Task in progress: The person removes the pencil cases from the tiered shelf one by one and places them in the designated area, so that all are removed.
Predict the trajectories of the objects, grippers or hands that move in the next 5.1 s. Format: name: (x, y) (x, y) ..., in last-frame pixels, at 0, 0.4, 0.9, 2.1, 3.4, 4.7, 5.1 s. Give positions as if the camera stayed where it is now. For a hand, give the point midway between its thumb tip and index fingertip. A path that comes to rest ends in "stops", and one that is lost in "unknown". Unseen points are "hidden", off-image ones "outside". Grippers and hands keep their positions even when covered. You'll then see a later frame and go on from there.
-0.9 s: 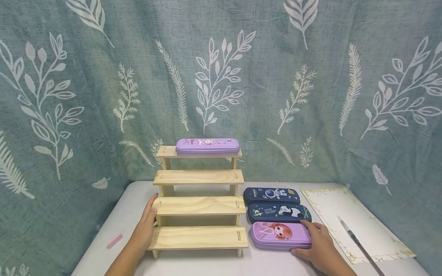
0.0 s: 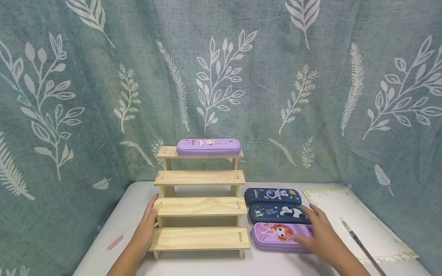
purple pencil case with bunny print: (209, 146) (209, 146) (209, 146) (207, 146) (212, 148) (223, 167) (230, 176)
right hand: (297, 218) (281, 190) (265, 164) (229, 144) (232, 150) (245, 167) (252, 176)

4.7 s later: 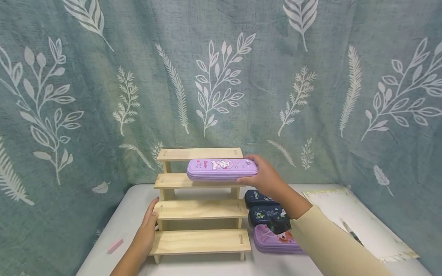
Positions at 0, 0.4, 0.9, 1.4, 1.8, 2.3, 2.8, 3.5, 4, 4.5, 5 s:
purple pencil case with bunny print: (222, 169) (230, 178) (242, 196) (255, 208) (265, 219) (276, 228) (287, 234) (292, 250) (295, 256) (295, 261) (297, 260)
right hand: (244, 168) (251, 178) (263, 193) (276, 206) (286, 217) (297, 226) (307, 233) (313, 246) (313, 249) (316, 255) (319, 256)

